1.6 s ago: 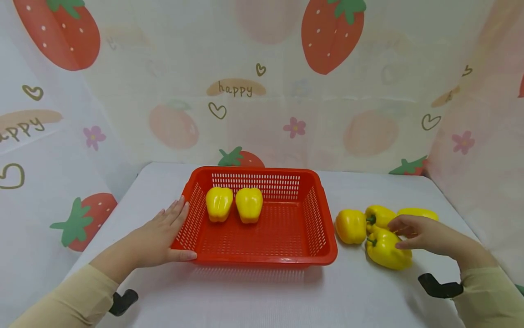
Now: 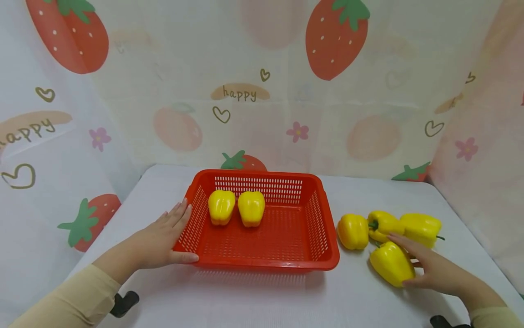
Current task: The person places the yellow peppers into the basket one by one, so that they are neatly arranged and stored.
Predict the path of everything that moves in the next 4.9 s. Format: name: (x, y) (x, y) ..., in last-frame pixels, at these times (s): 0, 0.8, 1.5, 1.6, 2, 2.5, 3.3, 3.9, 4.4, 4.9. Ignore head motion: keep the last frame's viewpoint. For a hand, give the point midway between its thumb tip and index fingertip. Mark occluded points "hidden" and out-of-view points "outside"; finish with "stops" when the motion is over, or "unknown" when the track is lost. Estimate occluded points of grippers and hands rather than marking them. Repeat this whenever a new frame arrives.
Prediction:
yellow bell pepper: (392, 264) (393, 267) (391, 266) (390, 266) (390, 257) (379, 231) (354, 201) (323, 187) (298, 185) (282, 187)
right hand: (380, 251) (384, 256) (382, 255) (381, 255) (382, 249) (373, 225) (350, 197) (321, 183) (297, 180) (281, 182)

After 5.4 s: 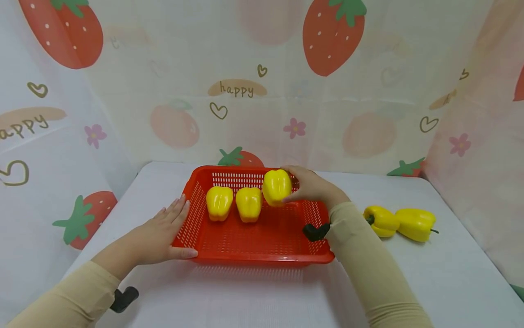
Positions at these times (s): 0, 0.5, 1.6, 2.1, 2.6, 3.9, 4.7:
yellow bell pepper: (277, 188) (277, 193) (277, 205) stops
right hand: (274, 184) (274, 190) (274, 197) (275, 197) (275, 196) (286, 181) (323, 176)

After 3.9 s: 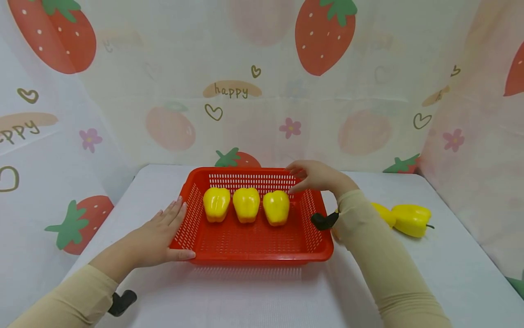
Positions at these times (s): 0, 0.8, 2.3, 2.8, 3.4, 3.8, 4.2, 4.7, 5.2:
yellow bell pepper: (382, 214) (382, 214) (382, 214) (377, 218) (379, 221) stops
right hand: (282, 181) (319, 175) (364, 206) (364, 209) (368, 213) (371, 218) (372, 220) (371, 220) (367, 218)

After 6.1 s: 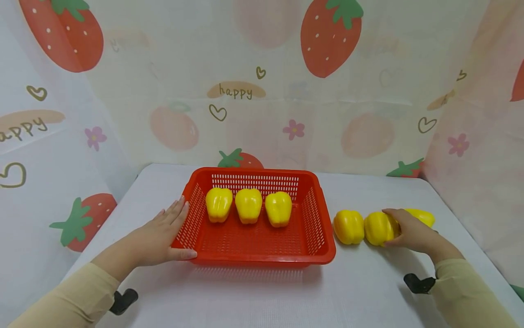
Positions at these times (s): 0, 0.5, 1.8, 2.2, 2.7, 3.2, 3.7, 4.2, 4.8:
yellow bell pepper: (381, 229) (383, 225) (364, 197) (346, 193) (319, 189) (288, 196) (263, 201) (246, 207) (233, 214)
right hand: (370, 223) (373, 219) (356, 195) (339, 190) (315, 188) (285, 193) (261, 197) (245, 202) (232, 209)

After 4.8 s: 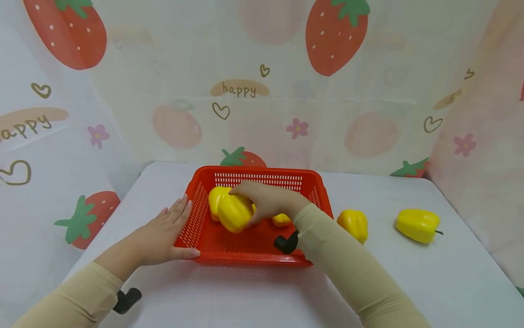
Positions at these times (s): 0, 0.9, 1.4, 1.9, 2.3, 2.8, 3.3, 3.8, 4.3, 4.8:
yellow bell pepper: (236, 213) (231, 229) (230, 234) (231, 235) (234, 238) (227, 239) (216, 238) (208, 238) stops
right hand: (235, 208) (230, 223) (228, 229) (229, 231) (234, 232) (236, 231) (230, 230) (224, 230) stops

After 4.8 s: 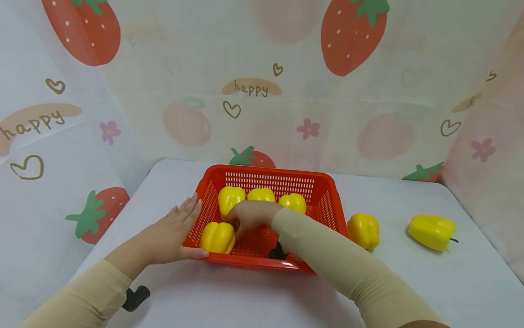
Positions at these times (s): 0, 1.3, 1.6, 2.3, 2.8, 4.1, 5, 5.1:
right hand: (230, 231) (237, 222) (240, 213) (270, 196) (306, 187) (360, 210) (358, 221) (358, 221)

